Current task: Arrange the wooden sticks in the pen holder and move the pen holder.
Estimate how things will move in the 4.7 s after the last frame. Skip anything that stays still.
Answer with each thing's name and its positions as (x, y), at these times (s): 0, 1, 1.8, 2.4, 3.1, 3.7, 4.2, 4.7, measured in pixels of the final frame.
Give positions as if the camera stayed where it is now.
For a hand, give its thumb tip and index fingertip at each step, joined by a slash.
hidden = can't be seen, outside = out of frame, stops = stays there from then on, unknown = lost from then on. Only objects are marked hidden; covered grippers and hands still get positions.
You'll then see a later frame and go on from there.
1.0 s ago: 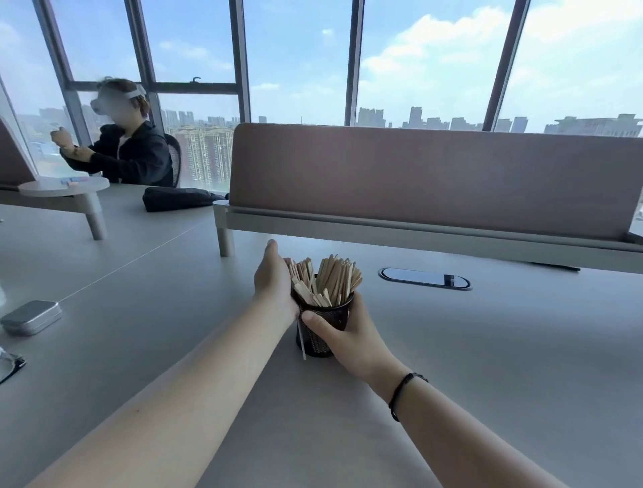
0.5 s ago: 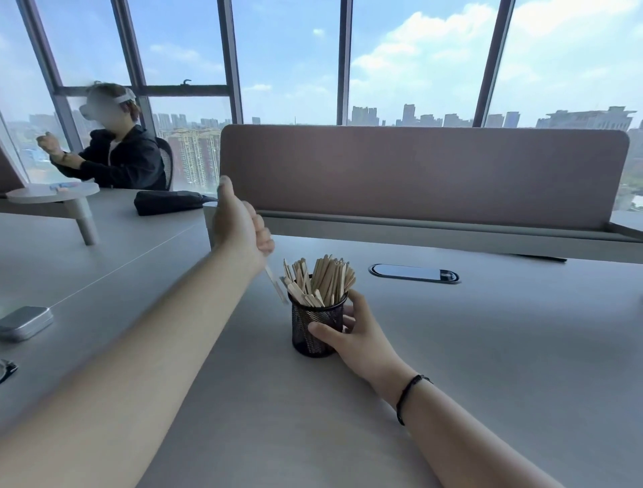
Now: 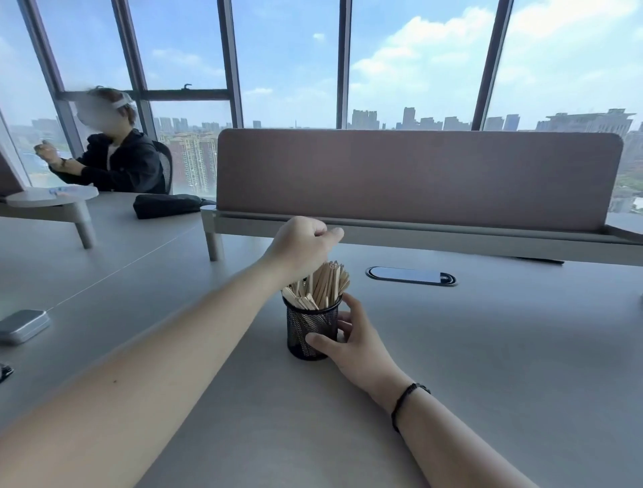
black mesh pen holder with wooden sticks: (312, 325) (314, 326) (339, 321) (312, 331) (329, 331) (312, 287) (315, 264) (315, 265)
left hand: (338, 231)/(316, 254) (363, 261)/(331, 287) (349, 324)/(316, 246) (317, 340)/(307, 302) (330, 343)/(322, 312) (327, 304)/(299, 280) (325, 278)/(303, 260) (327, 281)/(305, 264)
right hand: (305, 340)/(332, 291) (302, 339)/(329, 293) (316, 329)/(347, 304) (316, 357)/(335, 312) (315, 361)/(338, 314) (324, 344)/(337, 295) (319, 330)/(328, 295) (321, 328)/(326, 301)

